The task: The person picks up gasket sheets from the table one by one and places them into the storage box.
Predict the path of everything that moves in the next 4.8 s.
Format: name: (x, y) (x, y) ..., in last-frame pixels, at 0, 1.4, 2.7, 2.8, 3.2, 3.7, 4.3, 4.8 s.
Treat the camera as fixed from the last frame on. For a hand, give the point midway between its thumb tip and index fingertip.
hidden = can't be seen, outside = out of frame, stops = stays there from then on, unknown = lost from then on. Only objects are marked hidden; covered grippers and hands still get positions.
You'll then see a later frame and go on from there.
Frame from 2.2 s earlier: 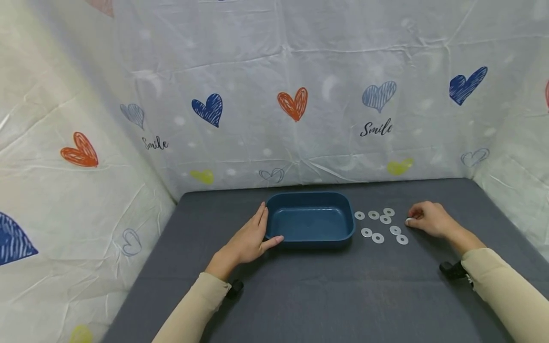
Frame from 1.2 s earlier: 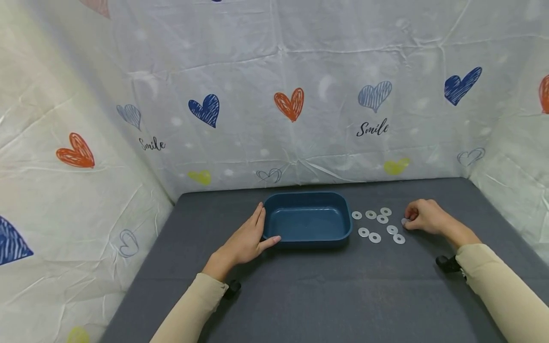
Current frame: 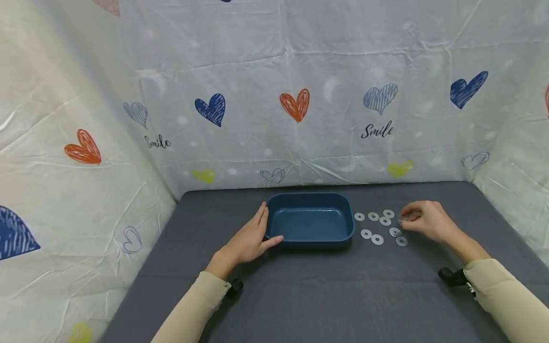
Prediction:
round silver gasket: (403, 222) (339, 215) (297, 213) (295, 213) (287, 214) stops
right hand: (379, 217) (318, 215) (277, 213) (275, 213) (269, 213) (266, 214) (268, 214) (277, 213)

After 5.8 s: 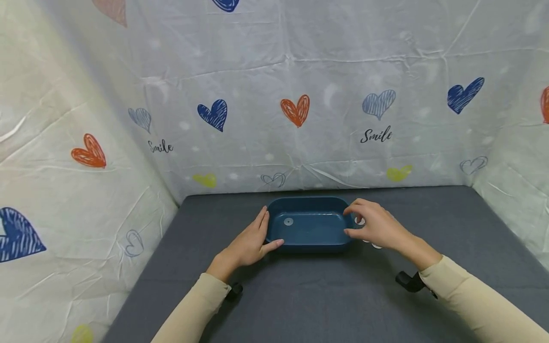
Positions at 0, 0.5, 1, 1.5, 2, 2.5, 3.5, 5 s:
round silver gasket: (401, 245) (401, 245) (401, 245) (401, 245) (401, 243) (400, 243) (401, 241) (391, 233)
right hand: (325, 223) (352, 230) (372, 236) (379, 238) (379, 241) (378, 241) (380, 241) (368, 231)

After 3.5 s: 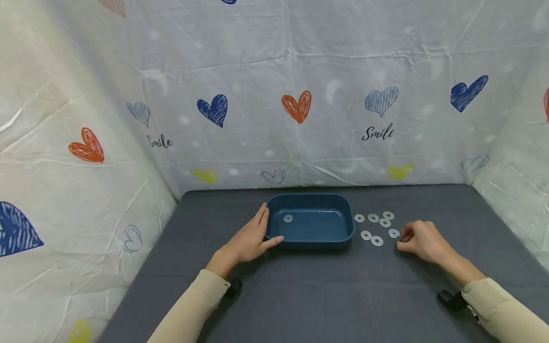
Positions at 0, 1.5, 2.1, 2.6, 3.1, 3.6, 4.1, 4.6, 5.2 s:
round silver gasket: (401, 239) (391, 232) (374, 226) (363, 225) (353, 223) (337, 219) (312, 219) (293, 213) (282, 219)
right hand: (379, 239) (368, 229) (352, 226) (342, 226) (333, 223) (316, 220) (292, 219) (275, 214) (264, 217)

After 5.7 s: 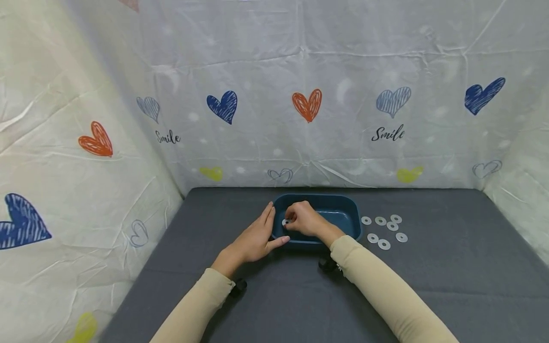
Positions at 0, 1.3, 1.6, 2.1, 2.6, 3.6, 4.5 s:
right hand: (268, 221) (286, 223) (297, 226) (315, 224) (333, 225) (356, 239) (359, 239)

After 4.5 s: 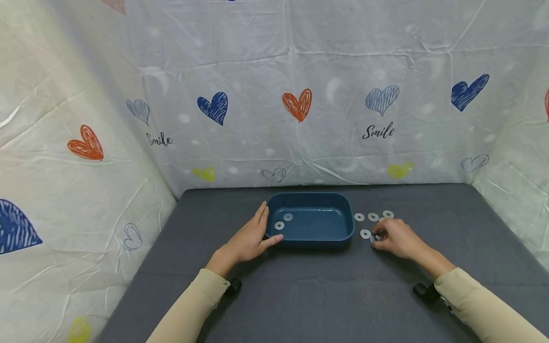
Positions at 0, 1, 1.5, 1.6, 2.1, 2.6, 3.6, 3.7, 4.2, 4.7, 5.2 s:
round silver gasket: (376, 238) (377, 239) (376, 235) (376, 233) (369, 226) (359, 221) (330, 217) (327, 217) (311, 216) (298, 217) (291, 221)
right hand: (352, 237) (355, 238) (354, 235) (354, 233) (348, 225) (339, 222) (310, 218) (307, 217) (293, 216) (279, 217) (273, 221)

